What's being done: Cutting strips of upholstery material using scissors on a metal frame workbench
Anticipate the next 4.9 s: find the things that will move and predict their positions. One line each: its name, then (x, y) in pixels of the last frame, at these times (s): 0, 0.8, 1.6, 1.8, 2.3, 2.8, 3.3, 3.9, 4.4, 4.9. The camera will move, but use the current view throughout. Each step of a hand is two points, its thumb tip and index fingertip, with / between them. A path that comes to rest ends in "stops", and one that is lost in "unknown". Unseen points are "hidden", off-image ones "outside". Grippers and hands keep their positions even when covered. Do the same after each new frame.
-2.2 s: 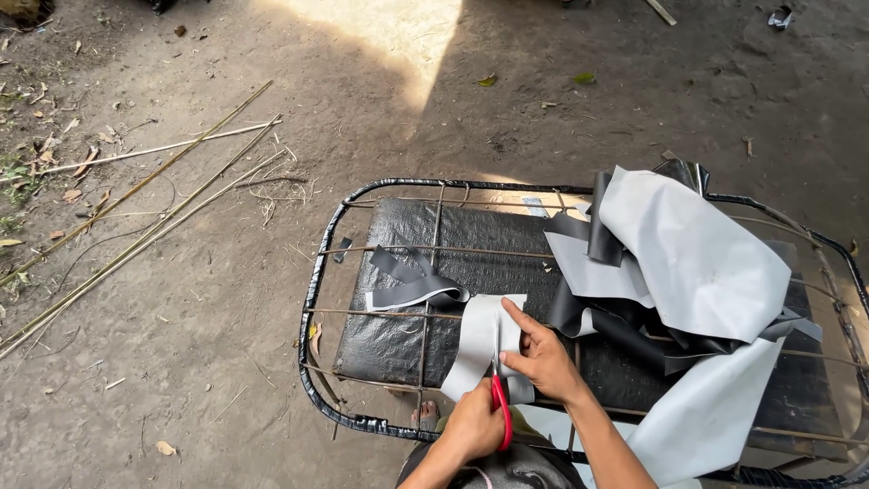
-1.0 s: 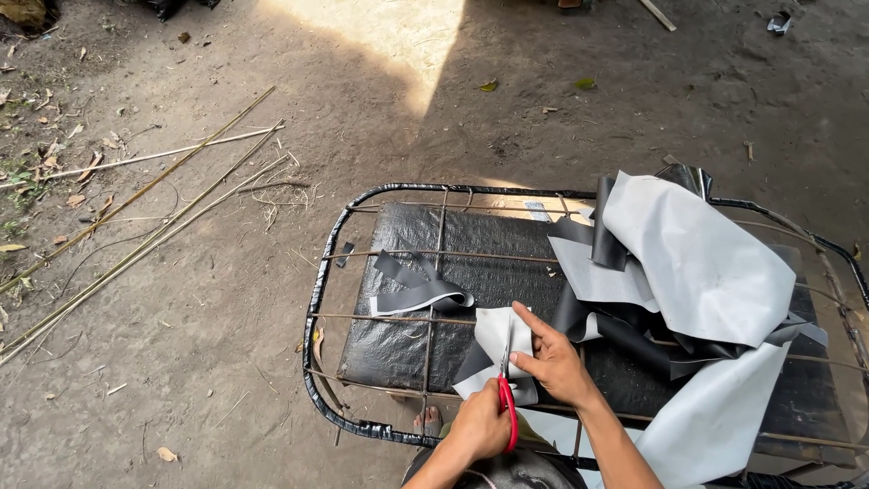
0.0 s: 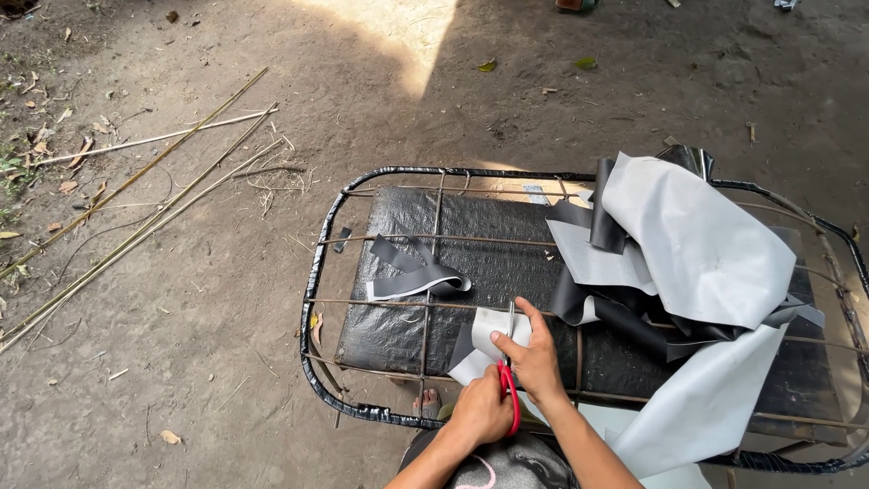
red-handled scissors: (506, 371) (498, 413) (421, 434) (383, 419) (369, 419) (375, 344) (371, 309) (374, 316) (410, 340) (416, 348)
black and grey vinyl strip: (494, 337) (551, 210) (524, 293) (520, 303) (510, 326) (517, 329) (469, 334) (490, 259) (447, 276) (439, 287)
black and grey vinyl strip: hidden (578, 285) (538, 305) (528, 310) stops
left hand: (506, 396)/(500, 385) (500, 447)/(488, 426) (422, 471)/(415, 446) (384, 454)/(379, 428) (382, 438)/(371, 418) (388, 352)/(376, 352) (380, 312)/(371, 308) (377, 326)/(375, 311) (396, 369)/(415, 343) (414, 364)/(410, 361)
right hand: (494, 335)/(514, 299) (619, 188)/(623, 174) (528, 342)/(528, 330) unknown

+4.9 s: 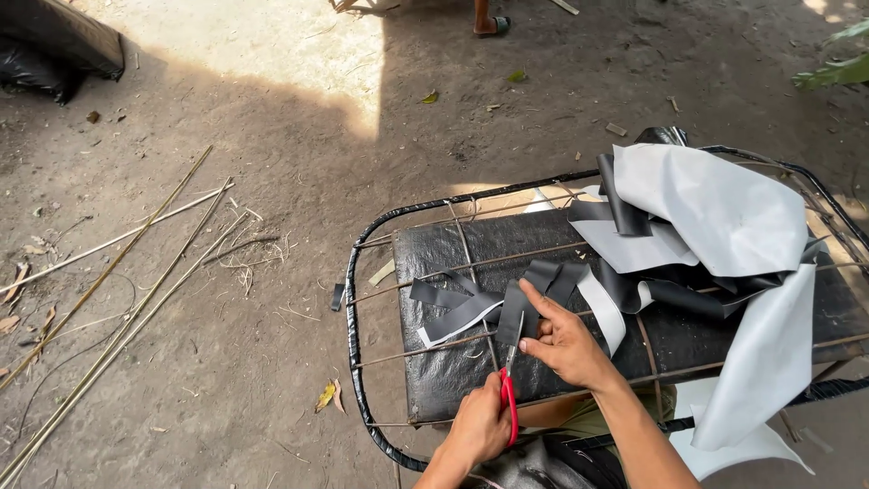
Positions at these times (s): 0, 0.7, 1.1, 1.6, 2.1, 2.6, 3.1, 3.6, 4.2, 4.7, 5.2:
red-handled scissors: (506, 378) (511, 385) (505, 387) (498, 384) (500, 389) (498, 384) (503, 389) (503, 395) stops
black and grey vinyl strip: (519, 310) (516, 322) (512, 320) (508, 327) (509, 327) (504, 331) (506, 336) (503, 342) stops
left hand: (513, 394)/(503, 393) (510, 409)/(507, 402) (504, 414)/(500, 394) (497, 416)/(489, 410) (498, 420)/(495, 410) (499, 419)/(497, 402) (503, 425)/(499, 401) (501, 423)/(499, 416) stops
right hand: (523, 346)/(520, 283) (525, 352)/(529, 290) (520, 344)/(519, 301) (508, 367)/(508, 306) (509, 365)/(511, 303) (510, 363)/(509, 310) (515, 356)/(513, 309) (512, 364)/(513, 309) (514, 361)/(511, 310) (515, 352)/(515, 307) (511, 367)/(512, 311)

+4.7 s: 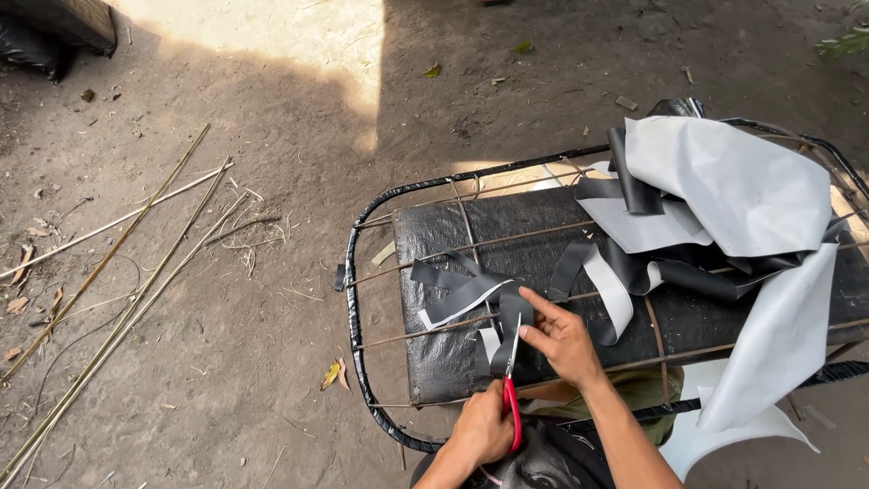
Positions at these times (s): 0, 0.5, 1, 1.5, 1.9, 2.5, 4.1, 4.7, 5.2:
red-handled scissors: (509, 382) (506, 380) (509, 377) (513, 386) (514, 387) (512, 386) (582, 390) (572, 378) (564, 368)
black and grey vinyl strip: (512, 326) (507, 328) (508, 327) (508, 337) (504, 344) (504, 342) (544, 259) stops
left hand: (507, 412)/(504, 409) (506, 411)/(502, 406) (507, 413)/(504, 401) (513, 414)/(508, 413) (515, 415)/(509, 412) (516, 410)/(509, 410) (586, 416)/(583, 381) unknown
right hand: (520, 336)/(521, 290) (516, 352)/(518, 294) (517, 354)/(519, 294) (522, 350)/(522, 303) (520, 366)/(523, 308) (499, 354)/(507, 322) unknown

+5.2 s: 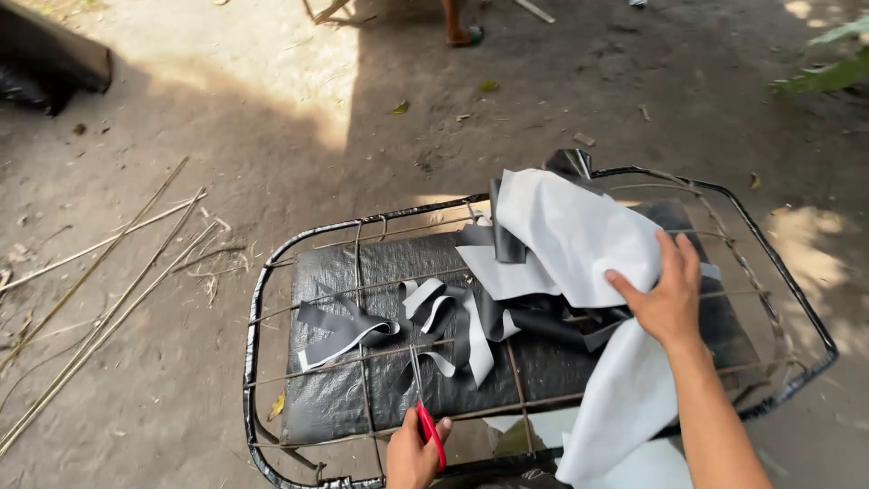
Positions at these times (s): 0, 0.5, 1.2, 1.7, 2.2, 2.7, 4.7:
red-handled scissors: (422, 412) (417, 402) (430, 410) (429, 411) (432, 410) (431, 406) (529, 342)
large grey-backed vinyl sheet: (581, 236) (574, 213) (745, 209) (706, 245) (699, 254) stops
long wide vinyl band: hidden hidden hidden hidden hidden (512, 235) (625, 304)
left hand: (447, 420)/(426, 434) (435, 403)/(428, 428) (442, 418)/(434, 421) (444, 420)/(429, 419) (447, 421)/(429, 411) (447, 415)/(428, 411) (634, 375)/(575, 288)
right hand: (612, 276)/(659, 234) (603, 252)/(625, 222) (774, 193)/(759, 222) (769, 251)/(776, 276) (587, 200)/(595, 162) (530, 238)/(530, 232) (657, 352)/(645, 374)

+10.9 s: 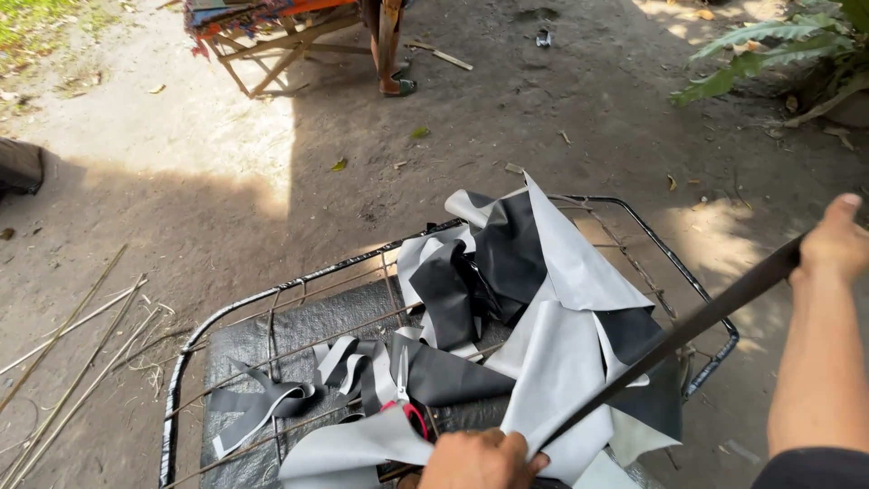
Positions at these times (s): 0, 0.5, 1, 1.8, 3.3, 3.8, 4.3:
long wide vinyl band: (672, 340) (618, 372) (517, 351) (483, 327) (577, 360) (447, 333) (408, 283)
right hand: (851, 194)/(818, 225) (771, 195)/(761, 236) unknown

